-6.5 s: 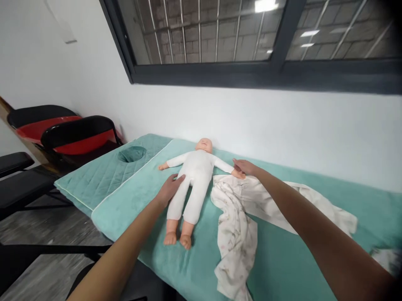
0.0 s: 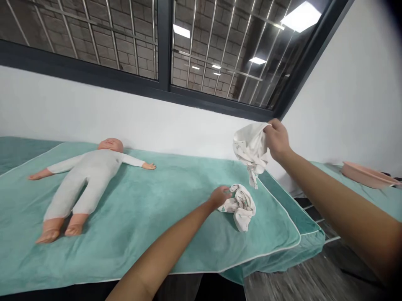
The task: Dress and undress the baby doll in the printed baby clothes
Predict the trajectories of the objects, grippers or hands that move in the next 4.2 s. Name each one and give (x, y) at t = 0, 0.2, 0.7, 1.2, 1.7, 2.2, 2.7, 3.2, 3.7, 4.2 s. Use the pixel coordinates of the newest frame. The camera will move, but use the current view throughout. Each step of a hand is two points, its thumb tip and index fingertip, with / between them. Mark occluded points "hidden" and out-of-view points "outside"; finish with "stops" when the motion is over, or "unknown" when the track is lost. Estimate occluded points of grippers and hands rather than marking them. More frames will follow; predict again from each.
baby shirt with teal print: (251, 149) (211, 169) (168, 187) (185, 192) (190, 199) (190, 210) (166, 253) (175, 232) (181, 195) (177, 190)
left hand: (233, 188)/(228, 187) (201, 166)/(208, 168) (172, 168)/(173, 168) (193, 172)/(189, 168) (171, 174)/(172, 172) (142, 213)/(138, 213) (127, 229)/(131, 224) (116, 219)/(123, 213) (152, 175)/(152, 173) (171, 182)/(174, 178)
right hand: (265, 128)/(265, 130) (218, 155)/(220, 159) (226, 205)/(216, 200) (192, 175)/(190, 160) (211, 176)/(219, 177) (225, 200)/(221, 204) (203, 266)/(191, 246) (214, 207)/(221, 213) (203, 175)/(205, 175) (180, 181)/(179, 175)

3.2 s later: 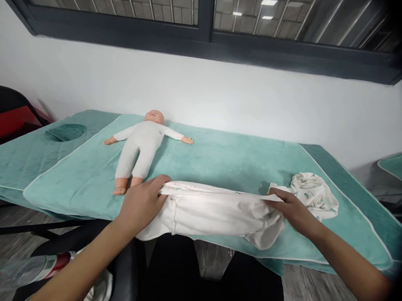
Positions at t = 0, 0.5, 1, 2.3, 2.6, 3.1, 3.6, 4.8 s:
baby shirt with teal print: (217, 213) (214, 170) (209, 160) (210, 161) (209, 159) (207, 158) (212, 162) (192, 163)
left hand: (162, 190)/(167, 184) (190, 148)/(189, 146) (209, 158)/(211, 154) (215, 172)/(212, 171) (213, 182)/(216, 177) (214, 179)/(213, 180) (190, 177)/(195, 178) (132, 140)/(140, 144)
right hand: (266, 199)/(275, 207) (246, 155)/(247, 155) (218, 158)/(217, 151) (246, 158)/(249, 162) (247, 150)/(246, 148) (221, 162)/(221, 165) (236, 188)/(234, 183) unknown

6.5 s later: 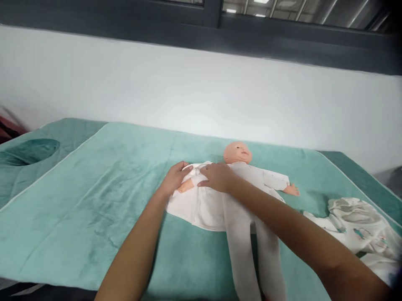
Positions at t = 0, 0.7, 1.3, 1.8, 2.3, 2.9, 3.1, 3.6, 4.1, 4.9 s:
baby doll: (246, 201) (242, 205) (272, 202) (272, 202) (272, 202) (272, 202) (272, 202) (226, 185) (218, 180) (225, 195)
baby shirt with teal print: (206, 205) (204, 201) (216, 196) (230, 190) (234, 193) (234, 187) (242, 194) (251, 199) (271, 196) (236, 192)
left hand: (193, 166)/(189, 171) (199, 172)/(198, 175) (203, 164)/(201, 168) (232, 155)/(226, 158) (231, 180)/(230, 176) (230, 201)/(236, 192) (248, 191)/(252, 184) (247, 164)/(254, 163) (246, 168)/(247, 169) (211, 166)/(215, 164)
right hand: (198, 185)/(204, 176) (215, 166)/(217, 165) (257, 183)/(254, 186) (246, 191)/(250, 191) (248, 191)/(240, 180) (249, 190)/(239, 174) (245, 188)/(239, 171) (262, 177)/(263, 179) (291, 171)/(270, 172) (270, 200)/(255, 198)

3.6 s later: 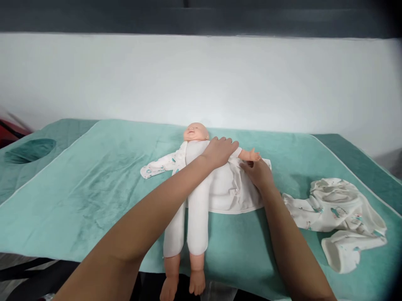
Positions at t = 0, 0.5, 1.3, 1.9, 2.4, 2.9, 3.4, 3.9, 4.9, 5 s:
baby doll: (195, 171) (190, 167) (203, 183) stops
baby shirt with teal print: (229, 186) (240, 179) (204, 178) (204, 170) (207, 172) stops
left hand: (224, 152)/(232, 150) (222, 155)/(225, 156) (184, 154)/(188, 152) (181, 165)/(186, 165) (167, 170)/(172, 167) (174, 190)/(170, 200) outside/(242, 236) unknown
right hand: (242, 163)/(245, 166) (260, 154)/(245, 158) (233, 183)/(223, 182) (225, 170)/(224, 168) (227, 206)/(228, 212) (332, 213)/(326, 205) (323, 283)/(340, 266) unknown

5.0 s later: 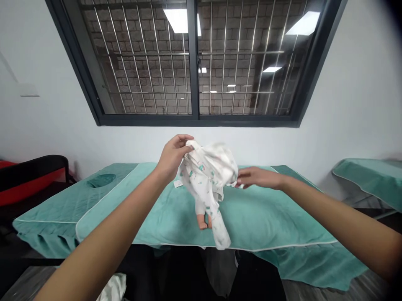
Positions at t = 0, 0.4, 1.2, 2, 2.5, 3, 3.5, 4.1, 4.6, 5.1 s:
baby pants with teal print: (209, 177) (216, 196) (217, 195) (218, 188) (213, 211) (215, 226) (214, 215) (212, 205) stops
left hand: (195, 151)/(195, 142) (219, 160)/(227, 154) (219, 187)/(223, 180) (209, 163)/(212, 161) (210, 188)/(212, 190) (215, 214)/(211, 217) (214, 200)/(212, 202) (216, 188)/(215, 190) (214, 187)/(214, 184) (209, 187)/(210, 188)
right hand: (239, 179)/(235, 181) (219, 167)/(221, 156) (229, 161)/(220, 162) (222, 174)/(212, 172) (215, 206)/(211, 208) (218, 217)/(216, 219) (222, 204)/(221, 205) (224, 198)/(221, 198) (223, 192)/(222, 192) (220, 182)/(220, 185)

